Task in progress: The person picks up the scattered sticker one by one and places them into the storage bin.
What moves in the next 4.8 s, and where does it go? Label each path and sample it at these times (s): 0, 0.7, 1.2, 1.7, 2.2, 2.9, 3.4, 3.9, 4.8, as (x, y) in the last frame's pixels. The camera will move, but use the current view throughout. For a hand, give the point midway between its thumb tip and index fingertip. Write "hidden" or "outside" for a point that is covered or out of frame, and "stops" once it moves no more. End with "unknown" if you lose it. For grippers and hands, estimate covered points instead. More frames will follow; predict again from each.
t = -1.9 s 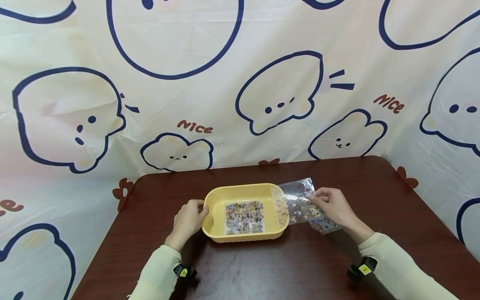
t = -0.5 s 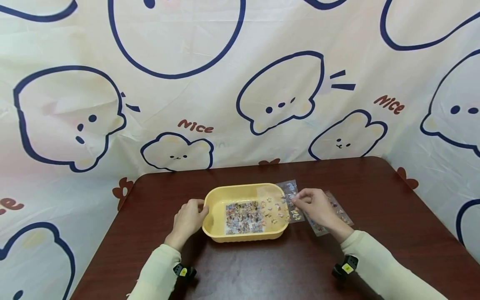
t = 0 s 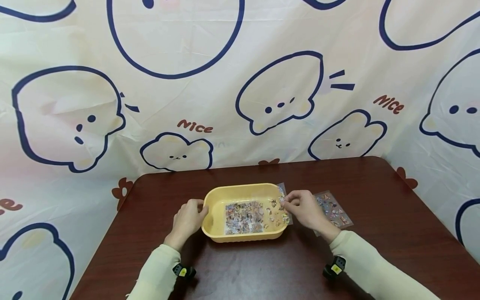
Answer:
clear sticker sheet with small orange figures: (269, 208) (261, 213) (255, 215) (244, 217) stops
right hand: (278, 204) (267, 205) (267, 204) (269, 204) (273, 201) (282, 196) (293, 195) (300, 195) (311, 198)

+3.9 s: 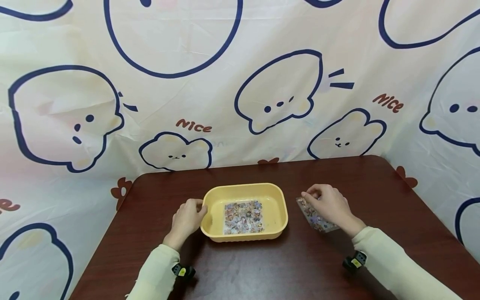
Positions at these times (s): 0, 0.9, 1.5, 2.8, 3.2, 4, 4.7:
clear sticker sheet with pink and blue figures: (317, 216) (317, 216) (317, 216) (325, 213) (328, 213) (327, 210) (330, 206)
right hand: (299, 194) (310, 197) (315, 200) (328, 211) (329, 212) (333, 211) (337, 202)

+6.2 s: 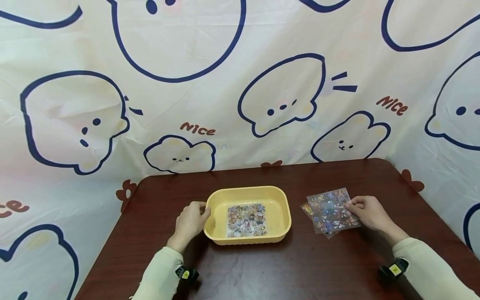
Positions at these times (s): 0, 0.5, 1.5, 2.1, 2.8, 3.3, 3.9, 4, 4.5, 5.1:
clear sticker sheet with pink and blue figures: (333, 211) (332, 209) (332, 203) (329, 199) (320, 198) (311, 199) (301, 201) (300, 201) (294, 202) (285, 203)
right hand: (342, 207) (341, 207) (342, 200) (339, 196) (331, 195) (322, 197) (311, 198) (309, 198) (303, 200) (293, 201)

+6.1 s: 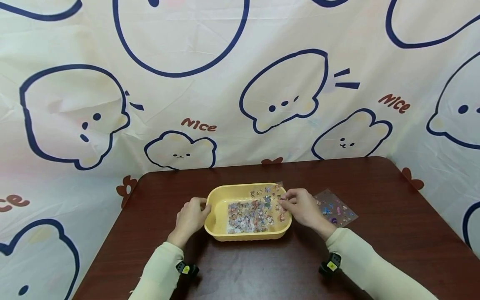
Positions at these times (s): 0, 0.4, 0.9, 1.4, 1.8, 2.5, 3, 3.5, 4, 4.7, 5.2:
clear sticker sheet with pink and blue figures: (268, 205) (263, 209) (261, 212) (249, 217) stops
right hand: (276, 201) (271, 202) (267, 205) (270, 204) (274, 200) (284, 199) (291, 197) (298, 197) (306, 199) (314, 201) (319, 201)

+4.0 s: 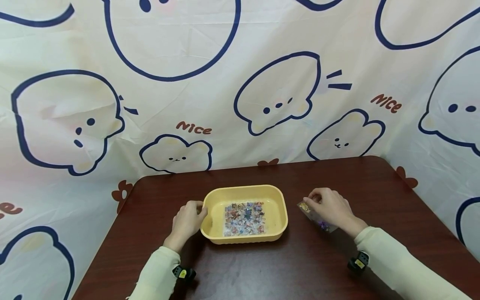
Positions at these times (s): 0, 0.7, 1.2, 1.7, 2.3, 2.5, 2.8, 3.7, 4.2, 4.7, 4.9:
right hand: (302, 200) (310, 201) (315, 202) (321, 205) (327, 213) (327, 213) (326, 211) (325, 203) (329, 205) stops

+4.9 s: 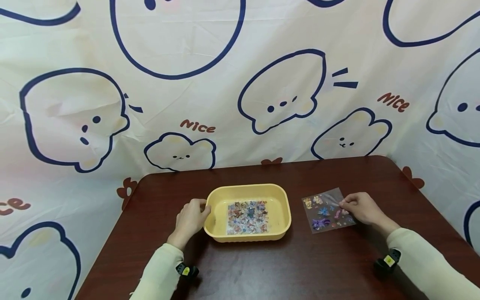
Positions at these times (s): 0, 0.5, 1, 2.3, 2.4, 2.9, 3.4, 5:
clear sticker sheet with purple, blue and yellow figures: (328, 210) (328, 207) (325, 203) (314, 201) (312, 201) (307, 201) (298, 202) (279, 205)
right hand: (336, 206) (337, 202) (335, 199) (325, 197) (323, 197) (316, 196) (307, 197) (289, 200)

